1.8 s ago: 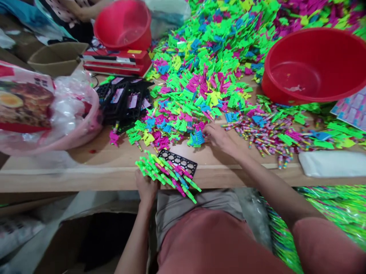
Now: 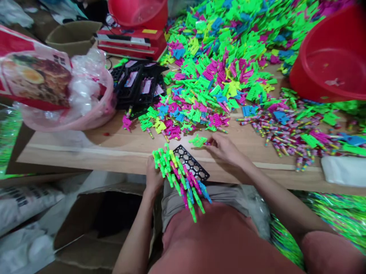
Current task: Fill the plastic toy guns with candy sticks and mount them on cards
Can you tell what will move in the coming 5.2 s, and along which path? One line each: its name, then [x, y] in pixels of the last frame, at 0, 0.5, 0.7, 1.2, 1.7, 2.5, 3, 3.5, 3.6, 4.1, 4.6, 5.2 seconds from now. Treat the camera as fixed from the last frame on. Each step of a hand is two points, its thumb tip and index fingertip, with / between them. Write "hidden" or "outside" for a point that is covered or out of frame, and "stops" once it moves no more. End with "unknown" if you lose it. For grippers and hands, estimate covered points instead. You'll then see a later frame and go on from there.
black rack filled with toy guns: [182, 174] [183, 178] [182, 178] [184, 176] [183, 174] [183, 173] [183, 170] [181, 171] [182, 170] [182, 168] [179, 166] [178, 167]
blue toy gun: [205, 192] [206, 195] [207, 194] [206, 191] [206, 192] [207, 191] [207, 189] [207, 188] [208, 188] [208, 186] [206, 181] [206, 182]
green toy gun: [198, 141] [180, 139] [172, 146] hidden hidden hidden hidden hidden hidden hidden hidden hidden
green toy gun: hidden hidden hidden [194, 117] [194, 142] hidden hidden hidden hidden hidden hidden hidden
pink toy gun: hidden hidden hidden hidden [214, 120] [214, 120] [199, 134] [189, 149] [188, 156] hidden hidden hidden
green toy gun: hidden hidden hidden hidden hidden hidden [210, 125] [210, 125] [210, 125] [210, 125] [196, 142] [199, 153]
right hand: [206, 146]/[206, 145] [178, 149]/[175, 149] [177, 152]/[172, 152] [202, 121]/[200, 121] [184, 151]/[186, 151] [207, 132]/[202, 131] [206, 139]/[206, 137] [187, 159]/[183, 157] [187, 160]/[183, 161] [219, 131]/[217, 130] [202, 153]/[201, 151] [191, 161]/[190, 161]

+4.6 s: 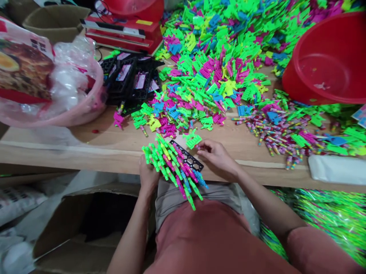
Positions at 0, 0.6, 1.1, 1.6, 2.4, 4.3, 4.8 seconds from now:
black rack filled with toy guns: [174, 165] [173, 166] [175, 165] [172, 164] [172, 164] hidden [164, 159]
green toy gun: [193, 140] [195, 151] [190, 161] hidden hidden hidden hidden
blue toy gun: hidden [194, 134] [194, 134] [194, 142] [195, 167] hidden hidden
blue toy gun: hidden hidden hidden hidden hidden [248, 123] [206, 149]
right hand: [199, 151]/[197, 150] [187, 160]/[186, 160] [190, 153]/[184, 152] [204, 156]/[201, 151] [191, 167]/[189, 167] [241, 138]/[239, 136] [208, 163]/[205, 161]

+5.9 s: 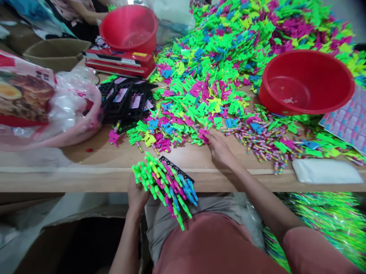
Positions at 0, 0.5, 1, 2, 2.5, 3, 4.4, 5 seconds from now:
black rack filled with toy guns: [166, 184] [167, 191] [167, 191] [169, 190] [169, 189] [169, 190] [171, 191] [170, 187]
pink toy gun: [204, 135] [200, 145] [177, 149] hidden hidden hidden hidden hidden
pink toy gun: hidden hidden [200, 149] [200, 149] [195, 163] [186, 154] [171, 165] hidden
green toy gun: hidden hidden [192, 148] [192, 148] [192, 148] [192, 148] [192, 148] [185, 155]
right hand: [210, 143]/[202, 135] [208, 143]/[205, 143] [171, 159]/[171, 159] [205, 143]/[201, 143] [202, 158]/[202, 160] [176, 165]/[177, 163] [172, 166]/[169, 169] [195, 152]/[193, 153]

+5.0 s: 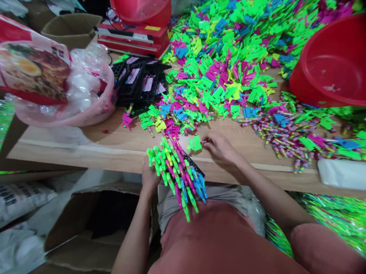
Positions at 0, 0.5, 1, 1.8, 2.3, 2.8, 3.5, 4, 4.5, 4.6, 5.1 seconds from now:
black rack filled with toy guns: [177, 174] [176, 174] [177, 174] [176, 170] [176, 169] [174, 168] [175, 167] [174, 167] [172, 166] [172, 166] [175, 169]
green toy gun: [194, 143] [196, 147] [185, 153] hidden hidden hidden hidden hidden hidden hidden hidden
green toy gun: hidden hidden hidden [214, 108] [217, 115] [207, 147] [189, 155] hidden hidden hidden hidden
pink toy gun: hidden hidden hidden [205, 131] [205, 131] [205, 131] [205, 131] [209, 138] [216, 148] [211, 151] [197, 163]
right hand: [205, 141]/[203, 142] [187, 156]/[187, 156] [190, 149]/[187, 149] [209, 120]/[207, 121] [220, 127]/[219, 126] [198, 157]/[200, 155] [192, 161]/[189, 163] [210, 151]/[210, 150] [198, 162]/[198, 160] [198, 163]/[197, 162] [195, 160]/[194, 163]

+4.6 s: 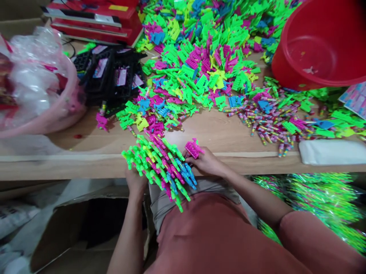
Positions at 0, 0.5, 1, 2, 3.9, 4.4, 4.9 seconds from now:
black rack filled with toy guns: [161, 165] [164, 168] [151, 169] [150, 168] hidden hidden [204, 161]
pink toy gun: [194, 148] [179, 163] hidden hidden hidden hidden hidden
blue toy gun: hidden hidden [181, 137] [187, 148] hidden hidden hidden
clear plastic bag: hidden hidden hidden hidden [332, 144] [322, 140] [334, 80]
left hand: [149, 162]/[144, 159] [145, 165]/[143, 160] [136, 168]/[133, 162] [137, 166]/[133, 161] unknown
right hand: [186, 160]/[185, 158] [183, 157]/[182, 160] [188, 128]/[185, 130] [184, 165]/[182, 163] [320, 144]/[327, 139] [350, 118]/[350, 121] outside

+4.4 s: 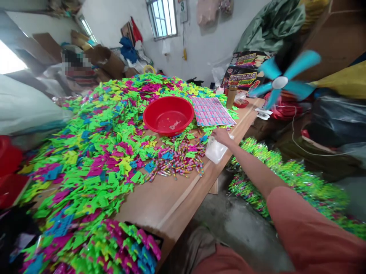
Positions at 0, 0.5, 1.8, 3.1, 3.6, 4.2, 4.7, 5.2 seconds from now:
clear plastic bag: [216, 149] [170, 144] [97, 241] outside outside [5, 247] outside [61, 240]
right hand: [210, 135]/[212, 134] [162, 120]/[168, 127] [100, 207]/[111, 200] unknown

